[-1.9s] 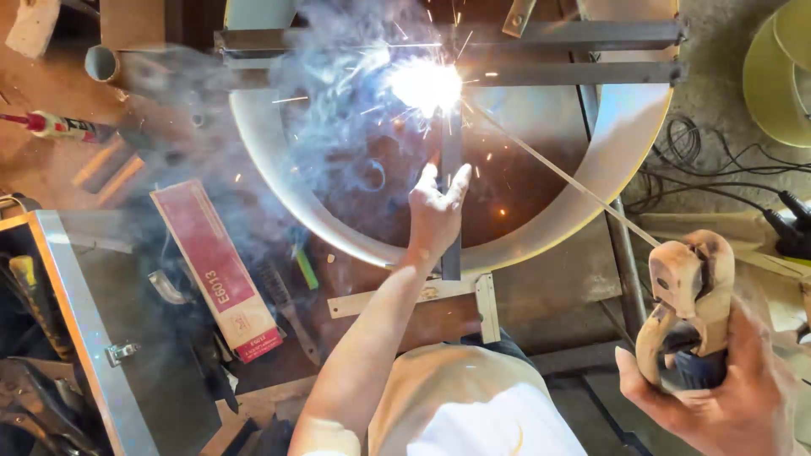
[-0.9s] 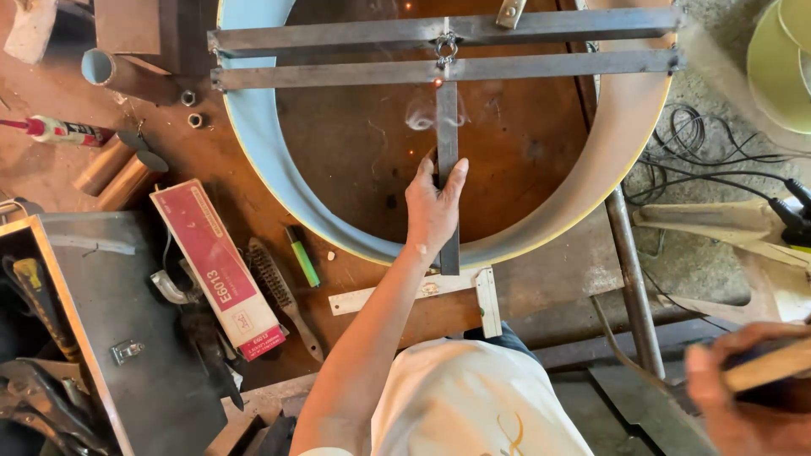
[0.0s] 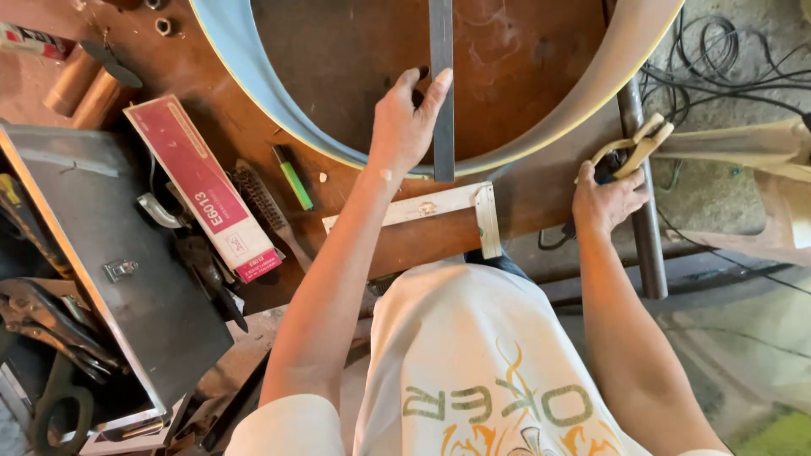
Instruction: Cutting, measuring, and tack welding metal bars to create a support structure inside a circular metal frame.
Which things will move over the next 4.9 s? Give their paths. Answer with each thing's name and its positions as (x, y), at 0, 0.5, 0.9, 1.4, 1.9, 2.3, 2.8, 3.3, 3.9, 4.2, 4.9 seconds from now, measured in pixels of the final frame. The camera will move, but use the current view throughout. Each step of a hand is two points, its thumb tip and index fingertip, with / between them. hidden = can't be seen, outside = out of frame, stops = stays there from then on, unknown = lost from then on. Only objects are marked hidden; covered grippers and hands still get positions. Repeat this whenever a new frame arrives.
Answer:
welding electrode holder with rod: (623, 162) (634, 76) stops
metal try square: (433, 206) (438, 194) (487, 243) (501, 101) (483, 71) (471, 66) (469, 66) (475, 69) (471, 52) (467, 45) (422, 71)
left hand: (444, 76)/(421, 71) (452, 134)/(423, 99) (454, 167)/(426, 119) (513, 107)/(513, 141) (462, 83)/(452, 109) (420, 92)/(402, 86) (438, 104)/(431, 84) (452, 115)/(430, 69) (459, 150)/(420, 102) (457, 145)/(421, 97) (421, 100)/(424, 97)
right hand: (587, 167)/(647, 171) (470, 216)/(506, 196) (540, 225)/(566, 194) (554, 15)/outside outside outside outside/(472, 1) (511, 41)/(505, 46) outside outside (426, 1)/(445, 15)

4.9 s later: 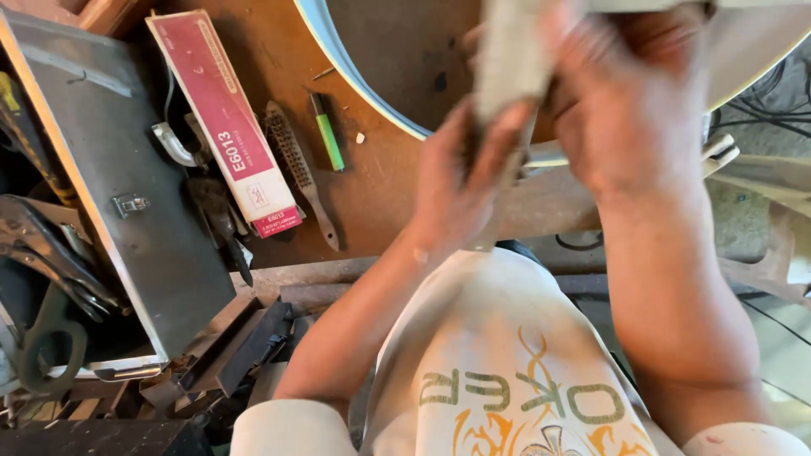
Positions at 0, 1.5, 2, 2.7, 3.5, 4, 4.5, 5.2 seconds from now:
welding electrode holder with rod: (718, 157) (750, 359) (640, 290) (643, 288) (710, 255) (774, 223) (704, 130) (668, 131)
metal try square: (509, 82) (308, 185) stops
crumpled white paper scrap: (227, 258) (227, 258) (227, 258) (227, 258) (227, 258) (227, 258) (227, 258) (185, 224)
left hand: (510, 121)/(506, 112) (510, 182)/(480, 143) (509, 180)/(488, 143) (513, 184)/(492, 150) (501, 184)/(478, 152) (432, 164)/(403, 141) (235, 240)/(232, 244) (194, 246)/(197, 240)
right hand: (577, 31)/(586, 49) (640, 358)/(771, 329) (700, 340)/(759, 338) (767, 331)/(785, 330) unknown

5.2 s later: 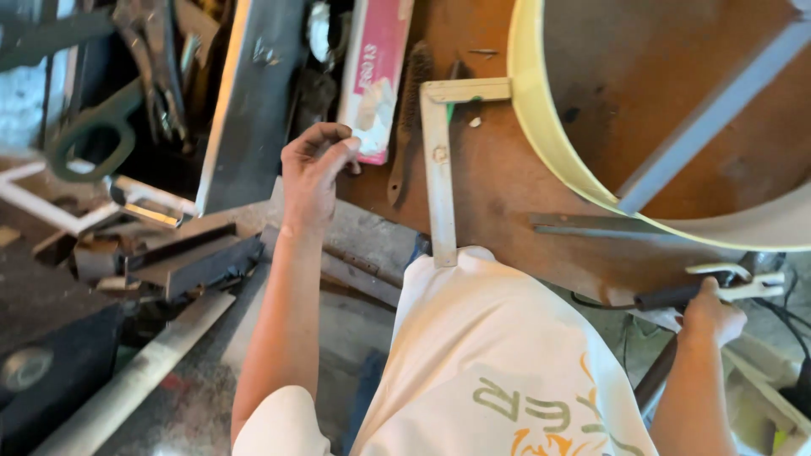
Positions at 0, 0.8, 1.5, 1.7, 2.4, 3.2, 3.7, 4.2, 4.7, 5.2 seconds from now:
welding electrode holder with rod: (716, 289) (777, 289) stops
crumpled white paper scrap: (370, 117) (695, 243) (699, 175) (554, 128) (536, 141) (527, 144) stops
left hand: (347, 139)/(350, 136) (679, 253)/(696, 239) (662, 190)/(677, 179) (540, 133)/(542, 126) (524, 142)/(520, 136) (515, 146)/(509, 142) stops
right hand: (712, 278)/(709, 297) (691, 260)/(692, 247) outside/(810, 129) outside (782, 45)/(778, 44) (787, 37)/(794, 34) (774, 55)/(768, 50) (765, 59)/(787, 71) (776, 74)/(802, 57) (751, 44)/(758, 37)

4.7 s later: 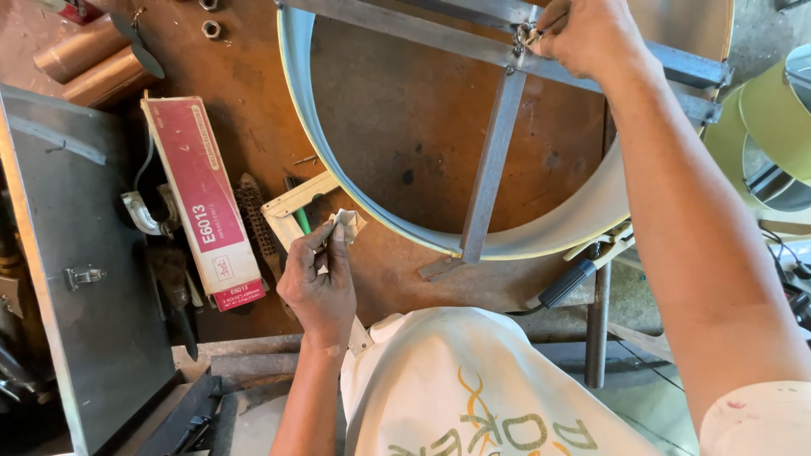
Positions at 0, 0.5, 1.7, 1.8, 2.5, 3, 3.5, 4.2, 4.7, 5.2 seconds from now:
welding electrode holder with rod: (592, 258) (592, 258) (592, 258) (592, 258) (776, 429) (789, 439) (694, 393) (691, 378) hidden hidden
crumpled white paper scrap: (347, 225) (347, 224) (144, 242) (161, 232) (205, 246) stops
small torn wad of white paper: (528, 38) (504, 33) hidden hidden (609, 29) stops
left hand: (338, 229)/(329, 227) (341, 229)/(333, 228) (130, 242)/(125, 242) (129, 226)/(118, 228) (454, 215)/(449, 200) (503, 224)/(478, 192) (503, 223)/(484, 200) (505, 222)/(491, 192) (509, 222)/(495, 194) (509, 217)/(493, 184)
right hand: (539, 51)/(551, 30) (508, 34)/(510, 26) unknown

